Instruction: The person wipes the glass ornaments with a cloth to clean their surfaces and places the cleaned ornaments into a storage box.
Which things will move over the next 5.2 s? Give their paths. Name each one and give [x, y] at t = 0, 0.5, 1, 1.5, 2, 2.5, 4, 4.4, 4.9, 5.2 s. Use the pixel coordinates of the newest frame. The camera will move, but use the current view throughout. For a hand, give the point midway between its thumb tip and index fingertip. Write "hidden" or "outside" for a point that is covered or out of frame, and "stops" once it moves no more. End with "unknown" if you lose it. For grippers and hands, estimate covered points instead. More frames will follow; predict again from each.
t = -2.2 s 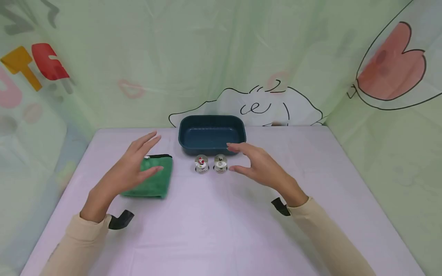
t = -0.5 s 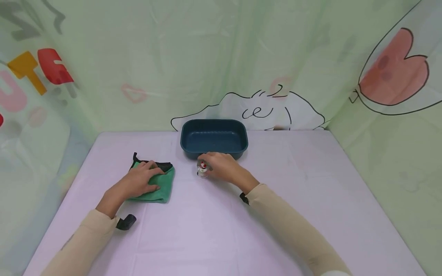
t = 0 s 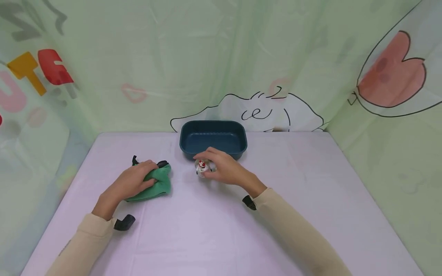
green cleaning cloth: [151, 182] [166, 170] [186, 162] [197, 158] [191, 156] [192, 155] [190, 154] [189, 151] [189, 153] [189, 156]
glass snow globe with red figure: [202, 167] [209, 161] [206, 157] [209, 154] [205, 150] [205, 145] [202, 142] [201, 141] [202, 144] [203, 147]
left hand: [167, 175] [177, 162] [196, 154] [209, 154] [203, 146] [206, 147] [203, 144] [203, 143] stops
right hand: [209, 166] [218, 160] [213, 157] [214, 155] [214, 150] [219, 147] [217, 142] [217, 143] [216, 147] [216, 150]

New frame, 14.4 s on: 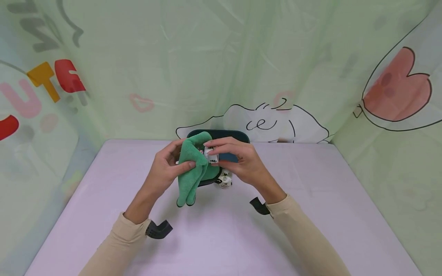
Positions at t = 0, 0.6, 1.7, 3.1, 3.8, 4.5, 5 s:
right hand: [222, 161] [221, 162] [220, 152] [220, 158] [219, 157] [220, 153] [220, 152]

